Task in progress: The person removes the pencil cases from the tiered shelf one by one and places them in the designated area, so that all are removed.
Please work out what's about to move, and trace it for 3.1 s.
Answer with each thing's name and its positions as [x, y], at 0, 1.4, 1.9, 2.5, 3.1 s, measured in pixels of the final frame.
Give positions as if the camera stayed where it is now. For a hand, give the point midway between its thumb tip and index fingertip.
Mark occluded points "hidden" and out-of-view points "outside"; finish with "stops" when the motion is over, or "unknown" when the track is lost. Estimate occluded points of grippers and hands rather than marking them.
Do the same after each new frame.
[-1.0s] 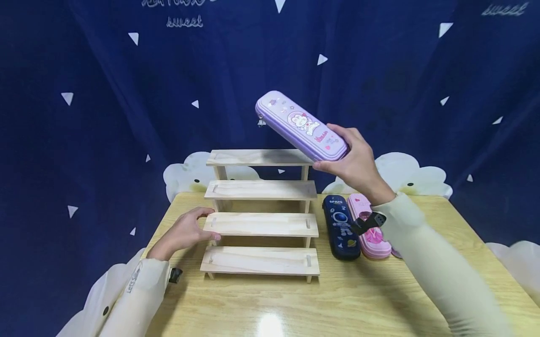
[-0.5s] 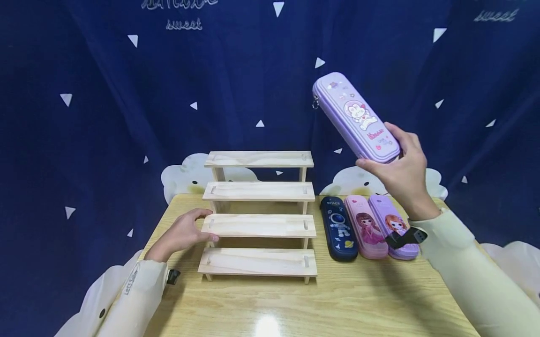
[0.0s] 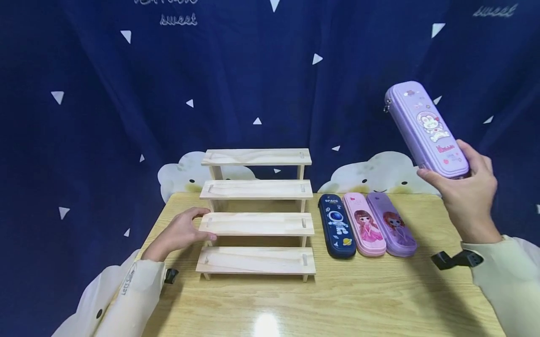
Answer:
light purple bunny pencil case: [426, 130] [421, 213] [419, 216] [417, 218] [416, 219]
right hand: [438, 159] [433, 227] [432, 228] [432, 232] [429, 235]

